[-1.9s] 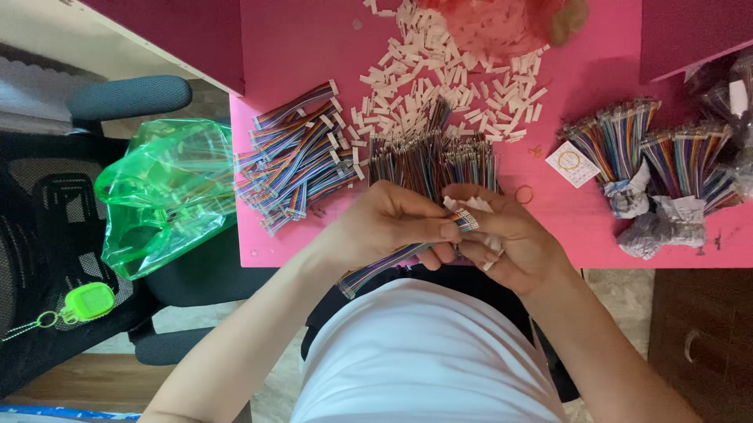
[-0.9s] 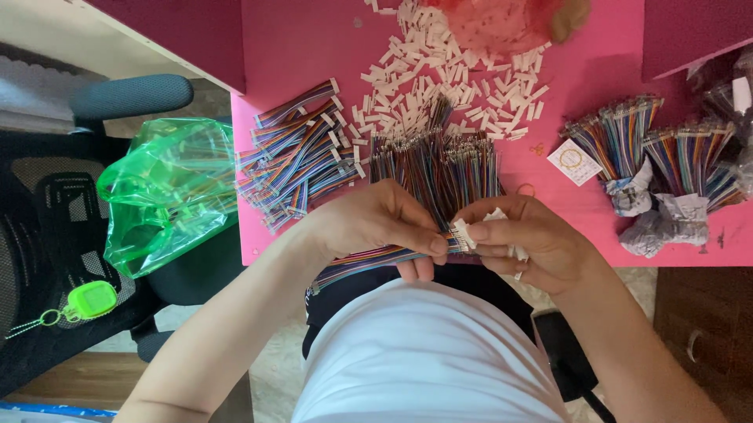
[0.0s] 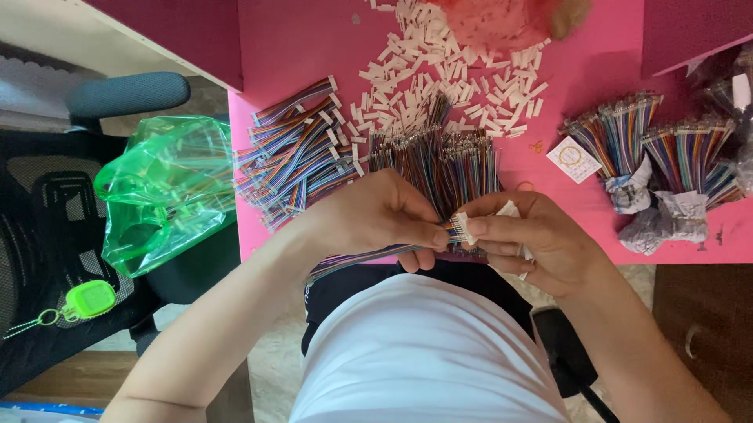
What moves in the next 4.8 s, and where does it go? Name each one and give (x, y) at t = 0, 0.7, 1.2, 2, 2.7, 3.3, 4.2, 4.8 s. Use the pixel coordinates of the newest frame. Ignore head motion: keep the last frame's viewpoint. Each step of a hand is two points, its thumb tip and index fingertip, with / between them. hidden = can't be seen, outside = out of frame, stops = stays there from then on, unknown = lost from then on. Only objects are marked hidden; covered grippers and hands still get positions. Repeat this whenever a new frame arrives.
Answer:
rainbow ribbon cable: (379, 251) (374, 249) (377, 250) (380, 255) (383, 254) (395, 242) (383, 219) (386, 218)
handful of white connector housings: (515, 229) (506, 217) (502, 217) (494, 219) (492, 213) (494, 212) (504, 216) (500, 211)
white connector housing: (465, 227) (458, 227) (453, 222) (450, 221) (447, 218) (450, 215) (458, 203) (454, 200)
left hand: (444, 242)/(439, 253) (438, 239)/(432, 252) (437, 240)/(433, 249) (433, 230)/(428, 247) (441, 226)/(431, 246) (433, 212)/(427, 232) (434, 228)/(431, 213) (442, 224)/(439, 210)
right hand: (478, 227)/(464, 217) (472, 226)/(459, 220) (460, 224)/(454, 214) (458, 220)/(451, 216) (457, 217)/(449, 214) (459, 215)/(452, 211) (471, 199)/(463, 200) (467, 199)/(463, 199)

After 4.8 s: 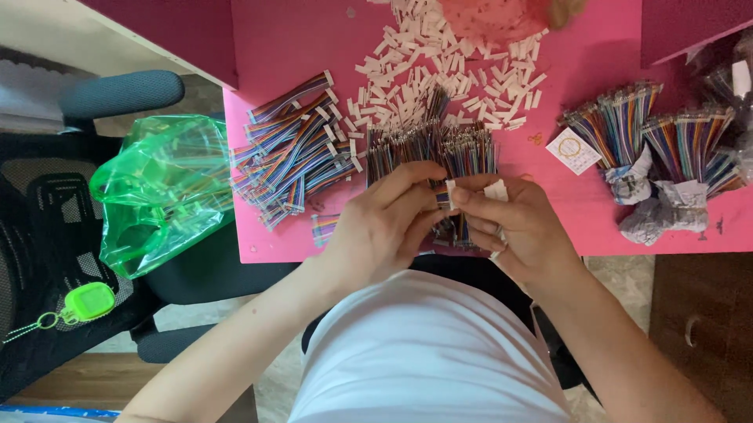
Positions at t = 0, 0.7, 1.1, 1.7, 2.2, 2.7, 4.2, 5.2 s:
rainbow ribbon cable: hidden hidden (443, 151) (408, 159) (412, 235) (412, 233) (391, 249) (375, 241)
handful of white connector housings: (498, 206) (493, 221) (493, 233) (480, 230) (508, 186) (507, 194) (493, 229) (504, 239)
white connector housing: hidden hidden hidden hidden hidden hidden (459, 172) (434, 183)
left hand: (439, 218)/(437, 204) (438, 237)/(433, 229) (434, 233)/(423, 204) (389, 107)/(415, 112) (453, 192)/(460, 201) (449, 192)/(461, 197) (441, 229)/(451, 237) (434, 228)/(432, 241)
right hand: (464, 194)/(461, 194) (474, 190)/(467, 221) (461, 221)/(474, 238) (438, 233)/(438, 242) (474, 152)/(491, 196) (475, 158)/(480, 193) (473, 193)/(459, 211) (474, 215)/(454, 209)

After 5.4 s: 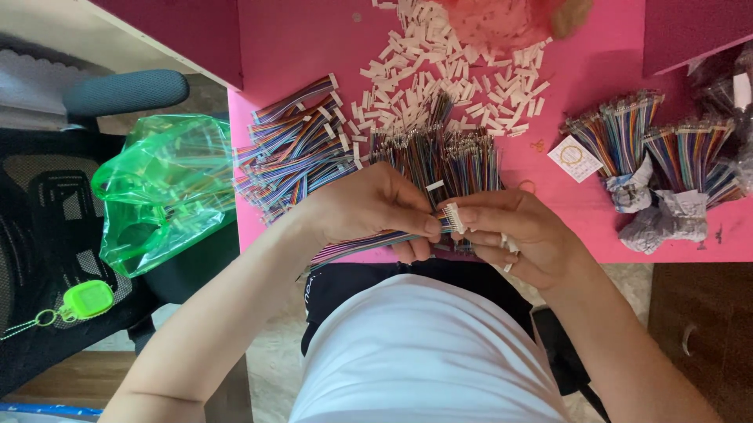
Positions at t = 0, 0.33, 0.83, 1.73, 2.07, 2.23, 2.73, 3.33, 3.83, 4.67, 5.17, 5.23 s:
rainbow ribbon cable: (374, 242) (375, 243) (375, 246) (378, 242) (381, 243) (395, 241) (387, 229) (379, 228) (376, 225) hidden hidden hidden
handful of white connector housings: (508, 242) (508, 237) (489, 221) (487, 212) (500, 236) (501, 238) (498, 234) (485, 231) (485, 234) hidden hidden hidden
white connector housing: (455, 217) (452, 217) (445, 223) (443, 214) (452, 219) (452, 219) (453, 212) (443, 210) (441, 214) hidden hidden hidden
left hand: (437, 231)/(434, 243) (438, 234)/(431, 246) (436, 232)/(429, 244) (437, 222)/(427, 240) (430, 214)/(431, 232) (427, 216)/(419, 220) (431, 207)/(423, 203) (431, 217)/(421, 219) (426, 219)/(421, 218) (443, 219)/(438, 201) (470, 256)/(487, 233) (475, 242)/(487, 232)
right hand: (472, 216)/(452, 211) (469, 216)/(454, 211) (449, 226)/(443, 222) (449, 215)/(441, 211) (465, 217)/(454, 212) (465, 218)/(453, 214) (463, 209)/(454, 210) (451, 209)/(441, 206) (450, 211)/(441, 212) unknown

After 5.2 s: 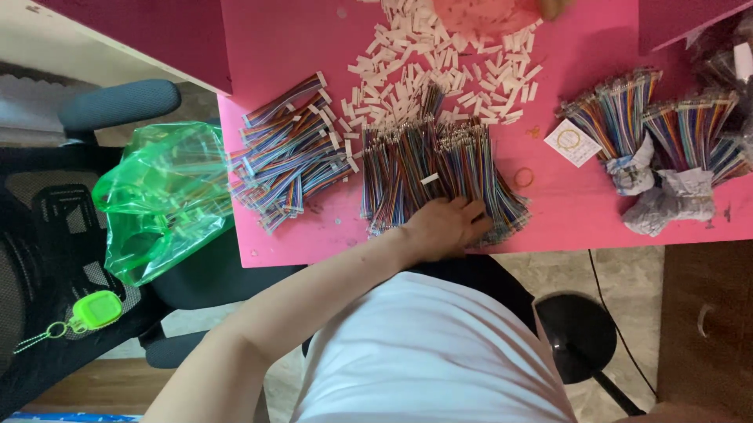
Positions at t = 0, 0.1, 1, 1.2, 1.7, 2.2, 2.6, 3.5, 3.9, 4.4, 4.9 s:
rainbow ribbon cable: hidden hidden hidden hidden (456, 156) (459, 143) (437, 159) (411, 246) (405, 245) (398, 233) (392, 251)
handful of white connector housings: hidden hidden hidden (512, 257) (504, 249) (495, 240) (487, 232) (502, 221) (494, 225) (489, 217) (501, 244)
left hand: (466, 253)/(483, 228) (470, 239)/(483, 227) (483, 232)/(489, 207) (473, 235)/(475, 198) (451, 213)/(465, 217) (452, 207)/(466, 223) (441, 190)/(458, 196) (453, 201)/(463, 203) (449, 202)/(460, 206) (433, 189)/(445, 196) (435, 222)/(446, 231)

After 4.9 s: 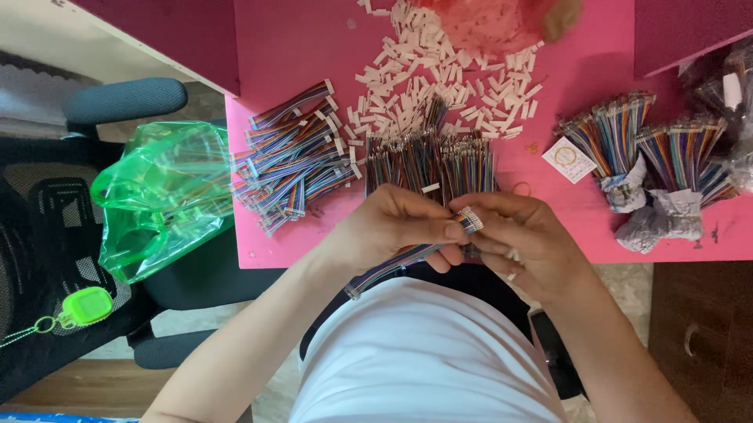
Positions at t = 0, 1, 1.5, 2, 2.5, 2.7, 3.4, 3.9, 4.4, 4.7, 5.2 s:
rainbow ribbon cable: (406, 255) (384, 257) (382, 255) (381, 261) (386, 262) (391, 247) hidden hidden hidden hidden hidden
rainbow ribbon cable: hidden hidden hidden hidden hidden hidden hidden (484, 177) (479, 153) (456, 156) (436, 165)
handful of white connector housings: (513, 254) (524, 259) (515, 237) (500, 238) (501, 236) (494, 228) (546, 221) (520, 268) (509, 250) (503, 238) (496, 242)
white connector housing: hidden (467, 234) (464, 236) (453, 237) (454, 238) (453, 225) hidden hidden hidden hidden hidden
left hand: (452, 228)/(461, 238) (445, 249)/(440, 259) (445, 251)/(439, 261) (448, 245)/(438, 256) (440, 247)/(431, 261) (444, 234)/(429, 249) (445, 245)/(456, 230) (450, 229)/(459, 218) (457, 216)/(463, 215) (464, 221)/(479, 219) (443, 184)/(457, 190)
right hand: (484, 219)/(462, 210) (483, 236)/(464, 228) (478, 238)/(463, 230) (461, 236)/(456, 229) (457, 241)/(452, 231) (459, 223)/(455, 219) (539, 175)/(526, 192) (495, 238)/(480, 249) (466, 237)/(455, 244) (464, 236)/(460, 243) (455, 244)/(456, 253)

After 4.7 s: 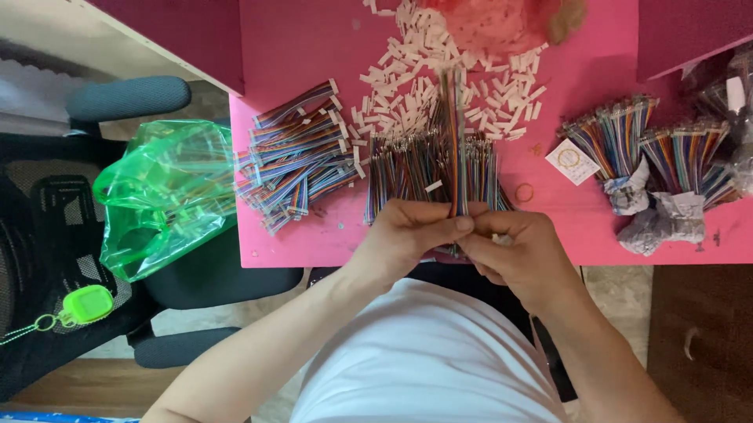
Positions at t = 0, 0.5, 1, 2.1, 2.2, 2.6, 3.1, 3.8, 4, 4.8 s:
rainbow ribbon cable: (455, 159) (435, 166) (417, 192) (424, 240) (423, 241) (420, 245) (413, 243) (395, 252) (396, 254) (384, 257)
handful of white connector housings: (501, 240) (494, 243) (477, 267) (508, 228) (512, 223) hidden hidden (478, 230) (480, 238) (498, 250)
white connector housing: hidden hidden hidden hidden hidden hidden hidden hidden (446, 204) (452, 225)
left hand: (463, 223)/(478, 220) (442, 185)/(456, 192) (409, 141)/(432, 146) (452, 214)/(462, 216) (451, 214)/(461, 215) (452, 218)/(460, 219) (449, 202)/(462, 213) (432, 230)/(442, 236) (432, 232)/(442, 239) (433, 241)/(438, 250)
right hand: (463, 237)/(459, 245) (454, 245)/(454, 254) (439, 267)/(435, 274) (493, 174)/(501, 222) (495, 174)/(496, 219) (494, 177)/(477, 219) (476, 175)/(454, 190) (469, 206)/(451, 192) (461, 210)/(447, 200) (469, 227)/(447, 224)

